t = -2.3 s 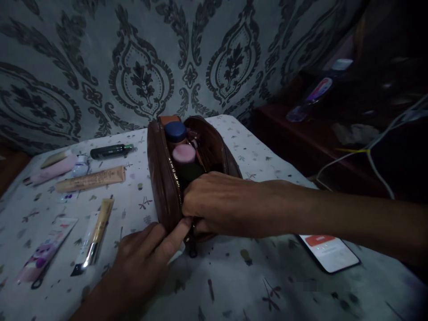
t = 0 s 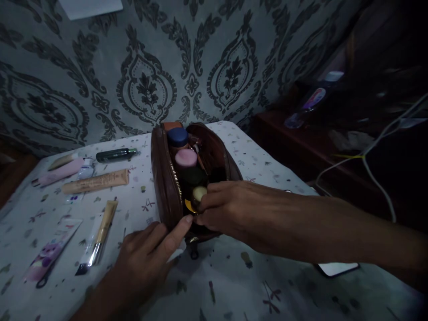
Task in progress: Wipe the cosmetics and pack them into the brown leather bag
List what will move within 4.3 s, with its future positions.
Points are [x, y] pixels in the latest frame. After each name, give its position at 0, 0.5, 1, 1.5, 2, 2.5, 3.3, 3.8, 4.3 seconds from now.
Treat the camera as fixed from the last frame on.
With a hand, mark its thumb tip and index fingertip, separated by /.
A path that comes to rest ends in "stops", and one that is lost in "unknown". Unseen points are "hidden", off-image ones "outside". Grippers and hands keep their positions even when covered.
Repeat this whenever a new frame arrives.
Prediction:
pink and purple cosmetic tube: [51, 251] [51, 251] [51, 251] [51, 251] [53, 249] [50, 244] [122, 254] outside [98, 311]
white wipe: [178, 251] [177, 254] [100, 297] outside [32, 265] [28, 267] [121, 300] [77, 286] [42, 302]
left hand: [170, 244]/[190, 216] [175, 249]/[191, 215] [100, 287]/[111, 256] outside/[11, 244] [37, 259]/[40, 243] [34, 264]/[37, 248] [123, 292]/[117, 252] [83, 283]/[86, 288] [29, 284]/[57, 286]

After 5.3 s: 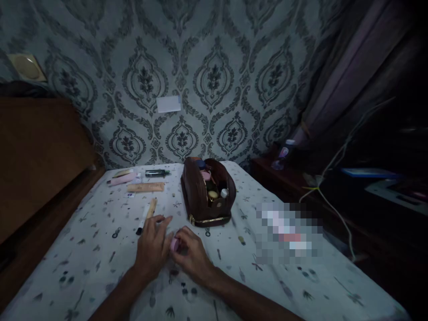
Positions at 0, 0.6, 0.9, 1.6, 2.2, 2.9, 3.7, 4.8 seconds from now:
pink and purple cosmetic tube: [174, 244] [165, 240] [161, 238] [176, 228] [236, 180] [220, 189] [213, 195] [213, 196]
white wipe: hidden [153, 240] [143, 233] [162, 247] [185, 222] [208, 196] hidden [145, 223]
left hand: [167, 230]/[171, 218] [158, 216]/[150, 234] [142, 207]/[144, 223] [159, 217]/[156, 234] [206, 195]/[212, 184] [199, 194]/[211, 182] [202, 196]/[210, 183] [148, 221]/[145, 220]
right hand: [173, 248]/[171, 246] [170, 245]/[168, 235] [170, 247]/[169, 237] [188, 227]/[187, 215] [247, 178]/[245, 167] [223, 186]/[215, 183] [218, 196]/[208, 192] unknown

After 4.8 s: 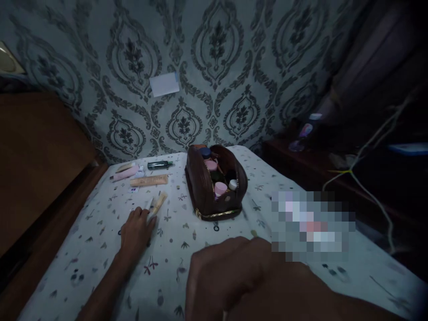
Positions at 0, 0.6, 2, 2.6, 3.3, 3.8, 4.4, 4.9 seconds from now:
dark green bottle: [159, 165] [159, 165] [157, 164] [193, 228] [189, 235] [185, 235] [182, 234] [180, 232]
white wipe: [150, 219] [150, 218] [161, 176] [178, 241] [195, 226] [167, 223] [163, 238] [157, 239]
left hand: [153, 217]/[150, 216] [156, 217]/[153, 215] [165, 173]/[163, 164] [177, 235]/[190, 215] [193, 227]/[188, 235] [167, 223]/[168, 227] [165, 215]/[162, 230] [161, 212]/[164, 223]

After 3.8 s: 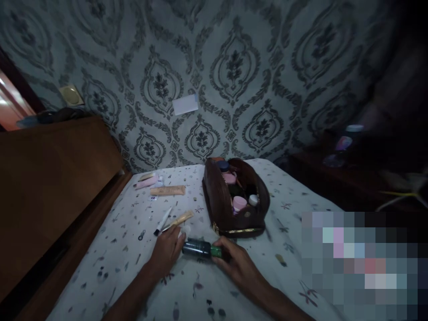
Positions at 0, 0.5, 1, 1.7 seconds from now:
white wipe: [184, 234] [180, 248] [174, 249] [198, 237]
left hand: [184, 233]/[185, 238] [182, 225]/[178, 240] [178, 222]/[180, 233] [196, 239]/[195, 248]
right hand: [214, 256]/[216, 255] [216, 256]/[216, 253] [212, 252]/[213, 247] [210, 261]/[211, 250]

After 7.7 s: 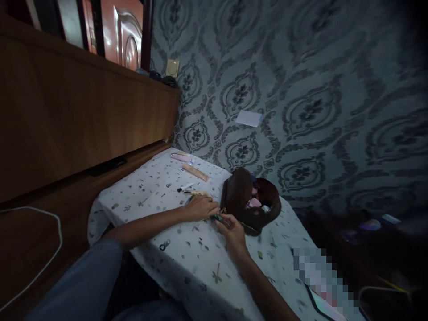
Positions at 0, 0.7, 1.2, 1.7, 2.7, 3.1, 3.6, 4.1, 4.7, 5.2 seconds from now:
dark green bottle: [217, 217] [206, 211] [200, 211] [205, 213] [210, 217] [203, 215] [222, 207] [312, 200] [338, 193] [285, 180]
white wipe: hidden hidden hidden hidden hidden [184, 210] [196, 203] [253, 212] hidden hidden
left hand: [218, 209]/[214, 210] [197, 189]/[195, 192] [225, 217]/[218, 218] [199, 198]/[194, 202] [212, 211]/[203, 214] [193, 197]/[185, 205] [203, 185]/[206, 191] [269, 198]/[265, 204] [248, 203]/[263, 202] [248, 200]/[264, 201]
right hand: [214, 221]/[220, 217] [214, 222]/[216, 218] [211, 225]/[215, 223] [214, 224]/[217, 219] [217, 224]/[220, 219] [216, 227]/[216, 219] [242, 220]/[243, 213] [346, 204]/[340, 200] [366, 193]/[361, 189] [291, 175]/[288, 173]

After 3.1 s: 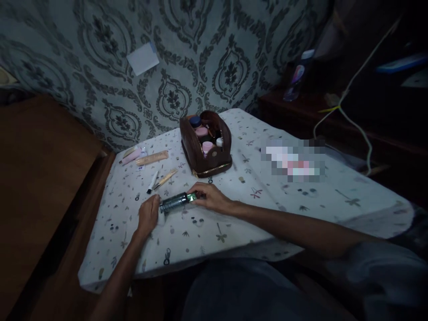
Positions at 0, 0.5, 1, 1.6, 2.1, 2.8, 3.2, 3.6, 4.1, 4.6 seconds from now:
dark green bottle: [177, 202] [179, 186] [224, 121] [241, 89] [206, 110] [196, 120] [199, 126] [199, 127] stops
white wipe: [160, 214] [160, 203] [199, 171] hidden hidden hidden hidden hidden hidden hidden
left hand: [157, 197]/[159, 207] [152, 181]/[160, 184] [201, 145]/[204, 152] [200, 156]/[210, 143] [198, 155]/[209, 142] [203, 156]/[210, 142] [200, 156]/[211, 139] [207, 155]/[210, 139] [207, 156]/[211, 142] [201, 157]/[209, 141]
right hand: [192, 204]/[188, 196] [198, 186]/[195, 178] [248, 99]/[244, 97] [258, 67]/[254, 65] [206, 100]/[204, 100] [193, 126]/[193, 122] [199, 130]/[195, 127] [201, 129]/[197, 127] [205, 126]/[198, 126] [202, 130]/[199, 128]

